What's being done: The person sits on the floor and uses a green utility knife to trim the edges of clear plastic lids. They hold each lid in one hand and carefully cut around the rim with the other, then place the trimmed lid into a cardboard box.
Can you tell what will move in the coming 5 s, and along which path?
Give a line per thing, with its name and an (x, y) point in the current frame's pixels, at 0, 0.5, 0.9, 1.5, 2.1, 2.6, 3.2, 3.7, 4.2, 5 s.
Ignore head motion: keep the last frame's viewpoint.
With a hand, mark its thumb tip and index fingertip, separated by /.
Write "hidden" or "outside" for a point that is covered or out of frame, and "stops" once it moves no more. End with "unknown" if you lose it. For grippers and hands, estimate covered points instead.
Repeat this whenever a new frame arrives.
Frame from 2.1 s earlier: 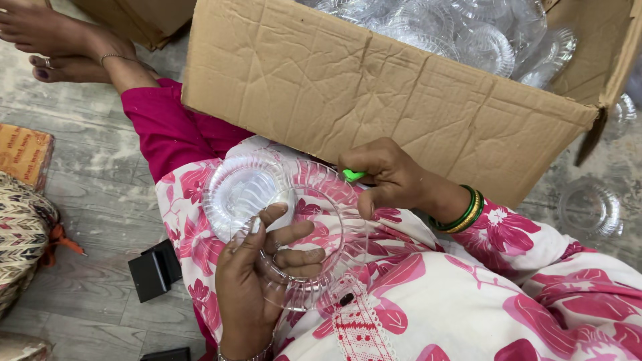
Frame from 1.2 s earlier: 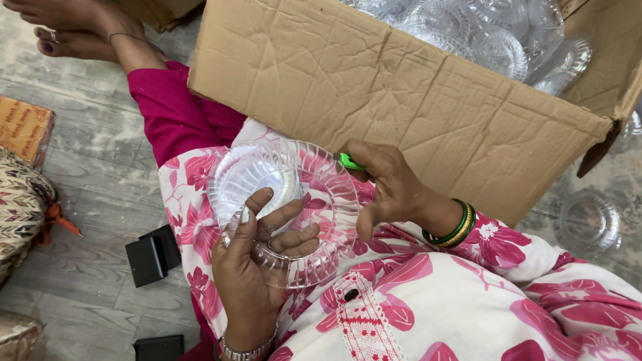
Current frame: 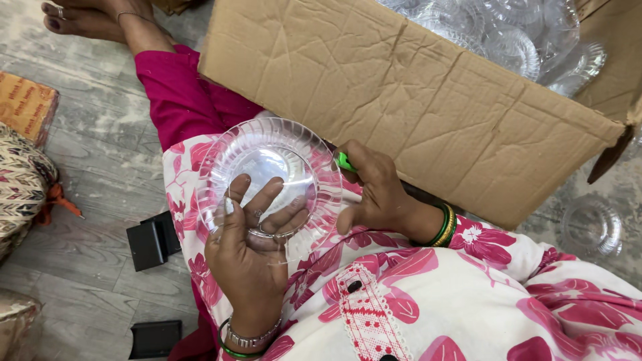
green utility knife: (345, 161) (343, 158) (341, 155) (340, 158) (336, 159) (339, 175) (391, 124) (428, 120) outside (530, 95)
clear plastic lid: (270, 191) (268, 188) (270, 188) (267, 188) (265, 184) (245, 178) (317, 191) (340, 148) outside hidden
clear plastic lid: (263, 175) (263, 175) (263, 175) (263, 175) (263, 175) (263, 175) (263, 175) (263, 175) (243, 179) (265, 160)
left hand: (230, 206)/(245, 179) (228, 205)/(244, 176) (229, 203)/(245, 177) (230, 206)/(245, 177) (229, 206)/(243, 178) (203, 209)/(219, 177) (269, 197)/(268, 169) (226, 181)/(231, 186) (233, 191)/(216, 194) (213, 182)/(206, 174)
right hand: (337, 231)/(343, 165) (330, 230)/(341, 165) (330, 230)/(341, 160) (329, 224)/(338, 159) (326, 208)/(334, 161) (323, 188)/(326, 176) (367, 126)/(352, 132) (408, 114)/(405, 124) outside (517, 50)/(516, 49)

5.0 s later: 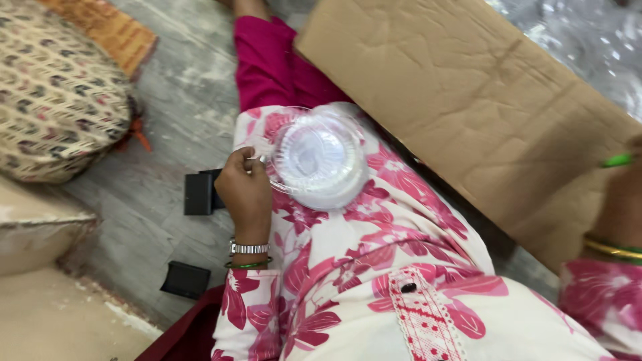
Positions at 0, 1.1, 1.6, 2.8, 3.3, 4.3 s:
green utility knife: (620, 160) (380, 105) (407, 138) (385, 162) (383, 167) (391, 175)
clear plastic lid: (311, 152) (295, 107) (331, 146) (358, 233) stops
left hand: (257, 161)/(252, 151) (240, 131)/(233, 123) (278, 139)/(294, 132) (336, 177)/(346, 192) (332, 178)/(343, 196) (328, 180)/(341, 196)
right hand: (620, 108)/(618, 107) (359, 112)/(363, 116) (389, 131)/(375, 130) (441, 229)/(388, 169) (428, 232)/(395, 172) (431, 257)/(406, 179)

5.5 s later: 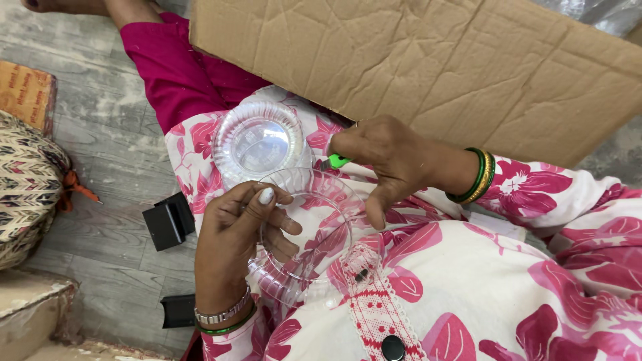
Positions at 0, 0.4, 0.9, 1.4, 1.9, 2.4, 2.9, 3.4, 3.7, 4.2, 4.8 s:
green utility knife: (338, 161) (349, 169) (350, 167) (369, 108) (376, 108) (421, 69) (422, 63) (403, 80) (402, 84) (374, 92) (424, 52)
clear plastic lid: (310, 238) (313, 238) (314, 235) (289, 187) (277, 139) (329, 69) (330, 59) (312, 84) (302, 88) (279, 85) (341, 41)
clear plastic lid: (259, 145) (259, 145) (259, 145) (259, 145) (259, 145) (259, 139) (229, 121) (250, 119) (252, 120) (278, 113) (348, 47)
clear plastic lid: hidden hidden hidden hidden hidden hidden (236, 164) (236, 164) (236, 164) (236, 164) (250, 136)
left hand: (267, 192)/(286, 200) (268, 191)/(288, 200) (267, 189)/(287, 197) (234, 165)/(253, 157) (199, 163)/(234, 143) (219, 164)/(214, 172) (183, 160)/(183, 157) (201, 155)/(200, 148) (201, 158)/(199, 149) (215, 152)/(220, 142) (218, 160)/(201, 152)
right hand: (382, 232)/(350, 162) (380, 229)/(367, 171) (382, 233)/(361, 169) (376, 125)/(354, 124) (344, 115)/(336, 97) (386, 71)/(386, 54) (389, 63)/(390, 44) (372, 83)/(368, 64) (370, 86)/(370, 68) (348, 95)/(341, 66) (389, 58)/(393, 28)

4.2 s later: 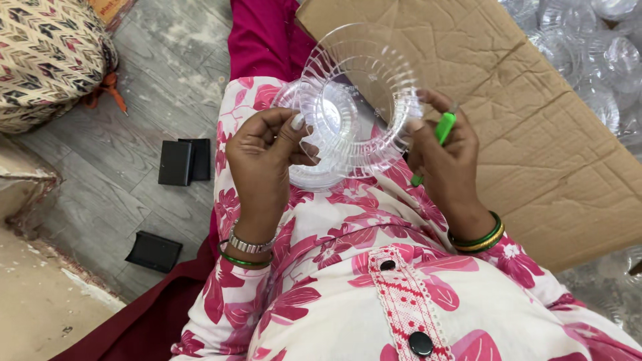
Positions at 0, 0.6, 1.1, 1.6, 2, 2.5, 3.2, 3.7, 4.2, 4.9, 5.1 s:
green utility knife: (441, 132) (492, 120) (486, 123) (453, 138) (437, 146) (486, 122) (480, 120) (472, 124) (448, 132) (437, 146) (459, 158)
clear plastic lid: (363, 90) (426, 80) (420, 84) (380, 112) (362, 125) (422, 81) (416, 91) (408, 103) (370, 135) (356, 156) (379, 158)
clear plastic lid: (353, 112) (425, 89) (421, 90) (380, 115) (362, 127) (422, 85) (419, 94) (410, 106) (371, 137) (355, 157) (374, 160)
clear plastic lid: (314, 132) (307, 122) (297, 89) (333, 106) (350, 131) (422, 88) (416, 95) (407, 106) (370, 137) (357, 157) (382, 159)
clear plastic lid: hidden hidden (312, 139) (312, 139) (312, 139) (308, 121) (305, 122) (306, 96) (348, 120) (354, 131) (327, 144)
left hand: (295, 118)/(298, 113) (264, 130)/(253, 115) (248, 106)/(240, 85) (281, 107)/(276, 85) (299, 113)/(299, 90) (279, 111)/(259, 114) (260, 121)/(252, 109) (255, 103)/(251, 87) (295, 109)/(294, 93) (314, 141)/(310, 124) (291, 136)/(289, 119)
right hand: (418, 125)/(423, 100) (462, 112)/(474, 90) (456, 115)/(470, 87) (427, 131)/(433, 102) (410, 139)/(417, 108) (456, 112)/(458, 97) (451, 114)/(455, 102) (447, 119)/(451, 103) (422, 131)/(417, 112) (405, 142)/(392, 128) (439, 156)/(433, 140)

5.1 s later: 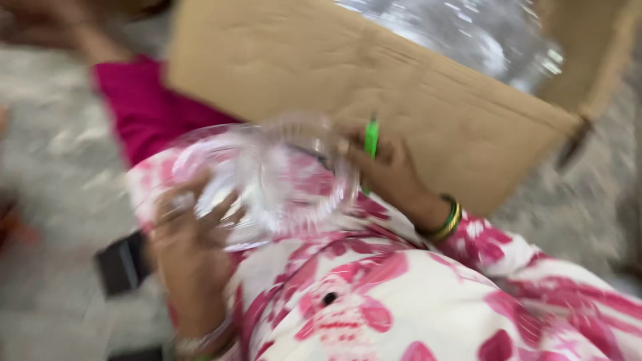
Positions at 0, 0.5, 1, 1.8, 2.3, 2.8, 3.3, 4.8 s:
green utility knife: (371, 143) hidden hidden (298, 178) (309, 186) (313, 193) (317, 199) (330, 215)
clear plastic lid: (241, 188) (237, 198) (296, 220) (294, 259) (294, 259) (294, 268) (286, 271) (276, 272)
left hand: (199, 198)/(191, 182) (226, 213)/(219, 186) (252, 191)/(265, 188) (270, 207)/(283, 207) (272, 213)/(280, 213) (272, 217)/(280, 217) (265, 222)/(274, 224) (249, 225)/(259, 223)
right hand: (352, 150)/(343, 136) outside (543, 34)/(544, 24) (351, 228)/(311, 192) (363, 241)/(323, 191) (363, 247)/(326, 198) (355, 257)/(331, 202) (356, 280)/(342, 217)

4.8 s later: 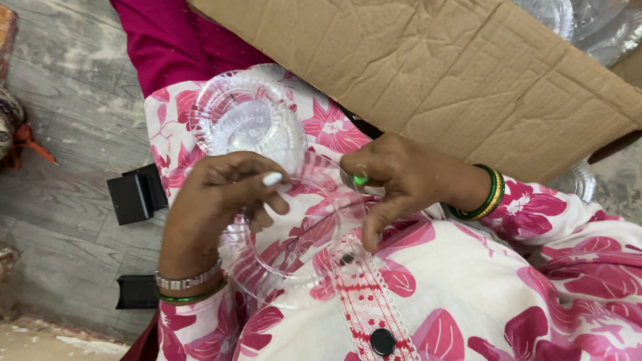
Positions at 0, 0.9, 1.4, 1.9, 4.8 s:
green utility knife: (360, 179) (354, 174) (356, 168) (356, 148) hidden
clear plastic lid: (293, 231) (286, 225) (283, 209) (279, 193) hidden
clear plastic lid: (241, 118) (241, 118) (241, 118) (241, 118) (222, 84)
left hand: (271, 178)/(282, 177) (261, 173)/(270, 174) (247, 156)/(256, 156) (237, 141)/(248, 142) (179, 103)/(174, 102)
right hand: (378, 251)/(373, 183) (367, 248)/(369, 183) (364, 236)/(365, 177) (352, 226)/(369, 158) outside

